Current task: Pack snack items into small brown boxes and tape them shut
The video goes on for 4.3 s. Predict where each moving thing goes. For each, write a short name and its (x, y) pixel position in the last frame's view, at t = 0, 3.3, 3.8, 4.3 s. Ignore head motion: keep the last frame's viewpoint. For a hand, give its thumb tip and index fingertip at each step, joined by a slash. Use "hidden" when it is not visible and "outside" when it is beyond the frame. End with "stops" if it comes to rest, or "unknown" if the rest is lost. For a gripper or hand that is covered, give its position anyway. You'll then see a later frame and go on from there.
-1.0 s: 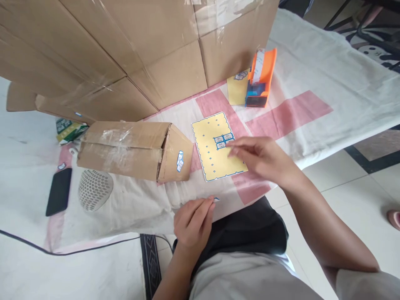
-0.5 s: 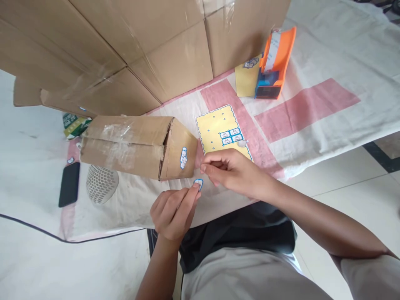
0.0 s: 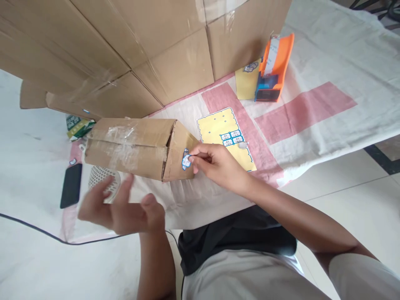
small brown cardboard box: (140, 149) hidden (135, 154) (132, 155)
green snack bag: (79, 127) (64, 122) hidden hidden
left hand: (178, 184)/(166, 170) (87, 132)/(68, 121) unknown

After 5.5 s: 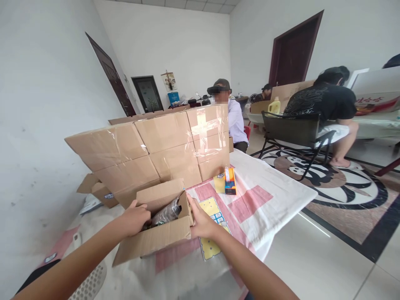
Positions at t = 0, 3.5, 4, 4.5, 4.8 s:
small brown cardboard box: (156, 223) (165, 222) (158, 224) (152, 226) (148, 229)
orange and blue tape dispenser: (230, 181) (230, 181) (230, 181) (226, 183) (222, 183)
right hand: (181, 239)/(186, 192) (188, 210)/(180, 201) (237, 168)/(236, 166) (225, 175)/(225, 179) (224, 177)/(223, 183)

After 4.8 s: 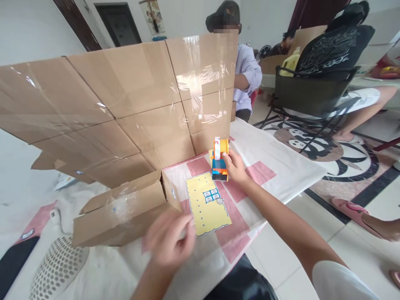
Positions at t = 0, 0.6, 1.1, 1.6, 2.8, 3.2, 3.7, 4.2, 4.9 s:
strip of clear tape: hidden hidden hidden hidden (200, 208) (158, 219) (107, 219) (123, 199) hidden
left hand: (183, 212)/(183, 208) (220, 171)/(218, 176) (225, 183)/(222, 188) (223, 178)/(225, 184) (198, 200)/(202, 204) (154, 224)/(163, 220) (113, 228)/(120, 210) (122, 210)/(129, 200) (196, 231)/(194, 212)
right hand: (223, 152)/(221, 158) (223, 156)/(225, 164) (228, 148)/(227, 157) (229, 148)/(226, 155) (232, 99)/(226, 100) (155, 219)/(157, 212) (111, 216)/(116, 223) (127, 186)/(127, 192) (215, 191)/(216, 192)

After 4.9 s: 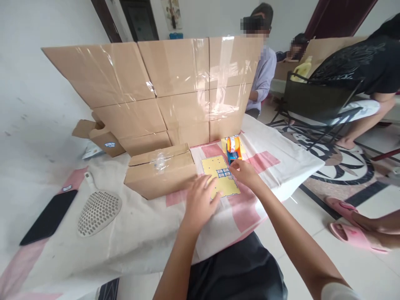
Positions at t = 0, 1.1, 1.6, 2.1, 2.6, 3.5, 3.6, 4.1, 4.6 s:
yellow sticker sheet: (220, 176) (221, 185) (220, 186) (219, 187) (219, 187) (221, 185) (224, 184) (220, 185) (222, 188)
left hand: (215, 191)/(213, 180) (221, 214)/(227, 199) unknown
right hand: (230, 167)/(230, 168) (250, 166)/(249, 172) (238, 147)/(241, 146) (240, 148)/(242, 147) (249, 147)/(246, 146) (239, 187)/(239, 196) (241, 188)/(238, 197) (236, 186)/(240, 196) (236, 179)/(245, 190)

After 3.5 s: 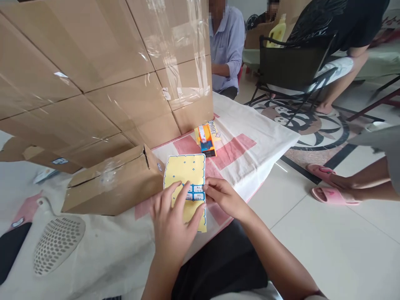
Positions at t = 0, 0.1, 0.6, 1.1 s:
left hand: (197, 203)/(191, 188) (199, 196)/(195, 183) (195, 191)/(197, 187) (195, 189)/(197, 192)
right hand: (200, 187)/(204, 195) (200, 188)/(203, 197) (197, 186)/(204, 195) (202, 175)/(212, 186)

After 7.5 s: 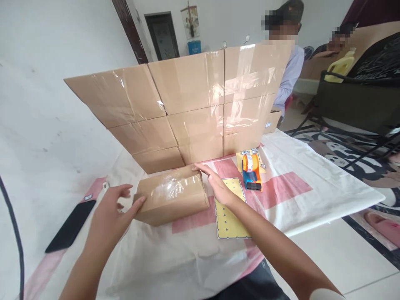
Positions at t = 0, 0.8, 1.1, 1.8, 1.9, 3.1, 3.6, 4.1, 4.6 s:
small brown cardboard box: (172, 196) (172, 183) stops
orange and blue tape dispenser: (251, 171) (247, 172) (250, 170) (255, 169) (254, 169) (244, 166) (243, 169) (244, 166) (262, 152)
left hand: (139, 197)/(135, 194) (216, 196)/(210, 187) (253, 180)/(250, 185) (254, 187)/(243, 182) (253, 188)/(241, 185) (244, 189)/(233, 189) (247, 192)/(236, 193) (246, 192)/(236, 194) (233, 183)/(224, 185)
right hand: (206, 175)/(192, 165) (253, 166)/(252, 173) (257, 169)/(254, 175) (263, 163)/(257, 170) (263, 162)/(258, 169) (251, 160)/(249, 167) (248, 163)/(246, 169) (249, 157)/(246, 163) (265, 144)/(263, 153)

